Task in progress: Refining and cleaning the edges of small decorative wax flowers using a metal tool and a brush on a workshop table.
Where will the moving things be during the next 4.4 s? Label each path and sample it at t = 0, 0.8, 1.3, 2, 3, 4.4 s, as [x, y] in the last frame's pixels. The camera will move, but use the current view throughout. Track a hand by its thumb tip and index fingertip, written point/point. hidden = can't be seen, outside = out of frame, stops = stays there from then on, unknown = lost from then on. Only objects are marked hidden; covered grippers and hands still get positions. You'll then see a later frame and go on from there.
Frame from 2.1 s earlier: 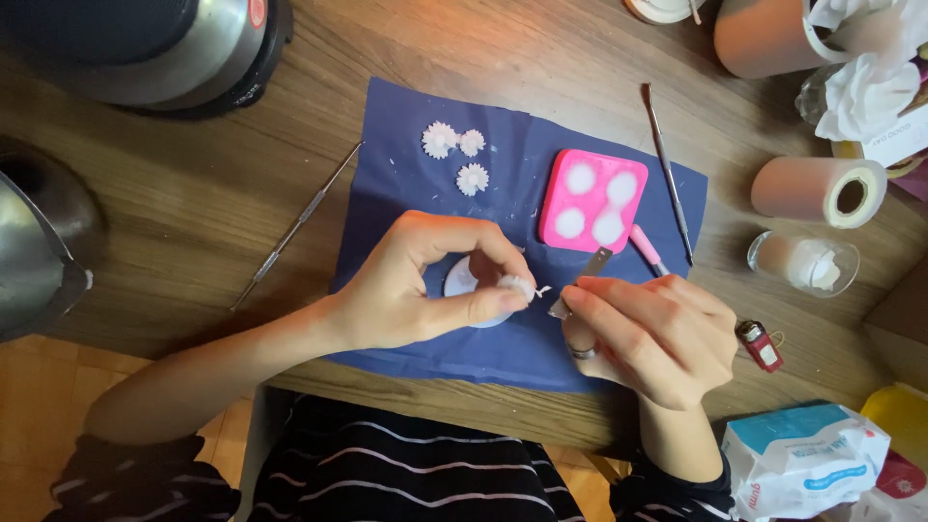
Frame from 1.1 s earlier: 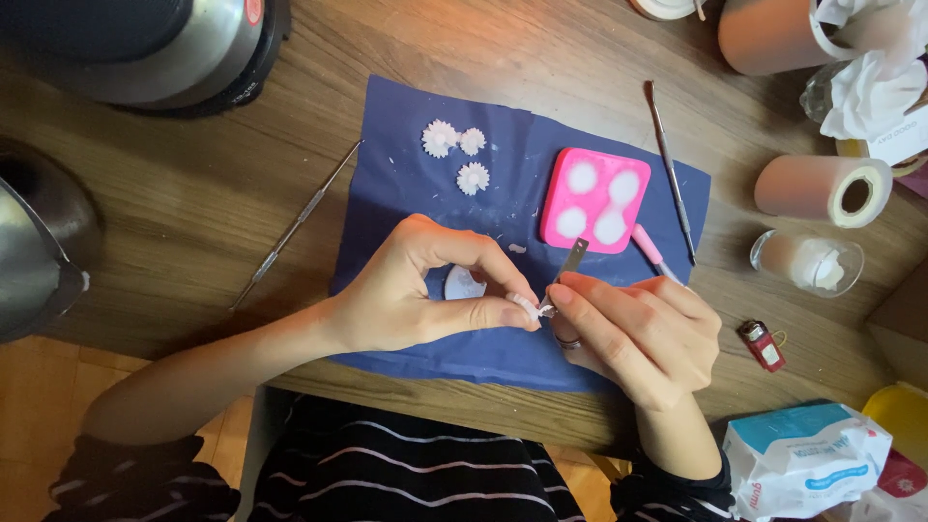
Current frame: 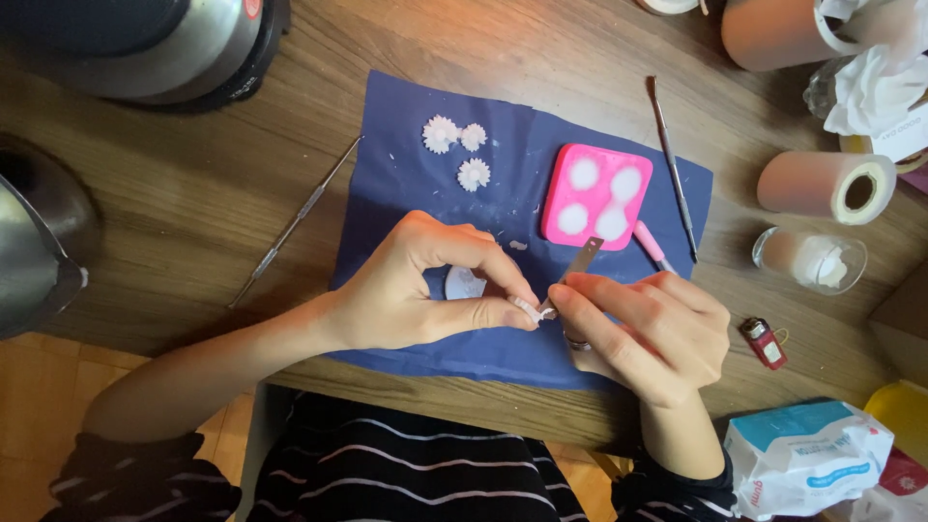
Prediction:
small white wax flower: [526, 307] [528, 317] [531, 323] [532, 260] [529, 278] [530, 305]
flat metal craft blade: [571, 274] [558, 272] [555, 271] [577, 249] [580, 250] [567, 260]
left hand: [534, 321]/[536, 315] [530, 328]/[532, 325] [536, 337]/[537, 333] [526, 264]/[537, 272] [525, 279]/[533, 286] [532, 304]/[534, 307]
right hand: [581, 275]/[558, 289] [580, 281]/[557, 291] [586, 283]/[554, 290] [583, 246]/[558, 255] [586, 250]/[559, 261] [578, 248]/[552, 285]

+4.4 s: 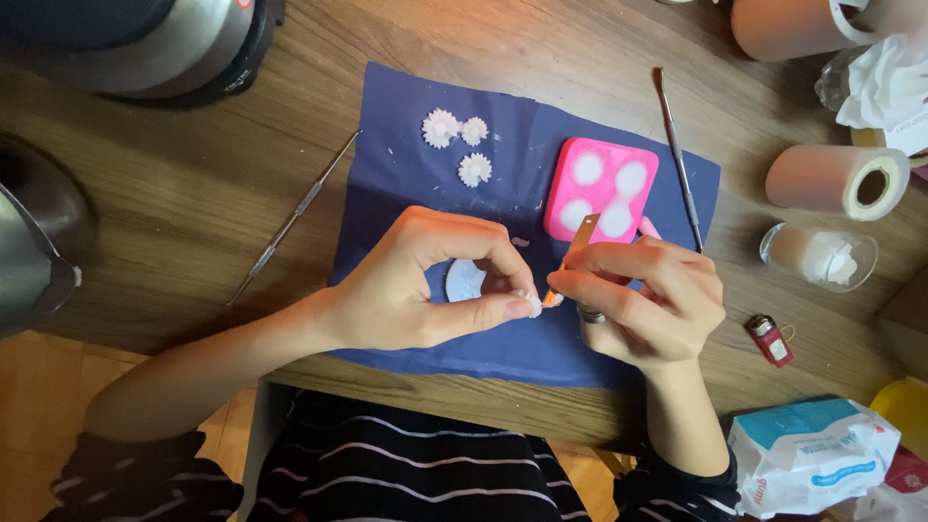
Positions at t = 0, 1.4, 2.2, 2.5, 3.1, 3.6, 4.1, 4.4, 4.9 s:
flat metal craft blade: [571, 258] [565, 267] [568, 274] [568, 274] [568, 278] [575, 272] stops
right hand: [582, 245]/[555, 284] [575, 273]/[562, 281] [577, 274]/[559, 292] [580, 272]/[559, 291] [570, 310]/[564, 291] [571, 323]/[560, 294] [569, 310]/[561, 293] [582, 264]/[557, 295] [587, 286]/[556, 294]

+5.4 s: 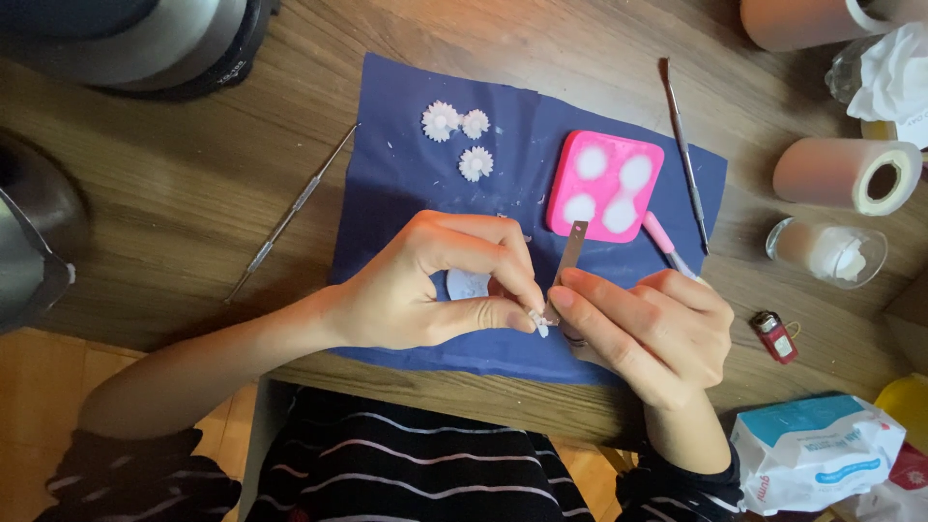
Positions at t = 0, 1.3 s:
small white wax flower: [538, 320] [526, 290]
left hand: [537, 326]/[537, 321] [535, 301]/[535, 296]

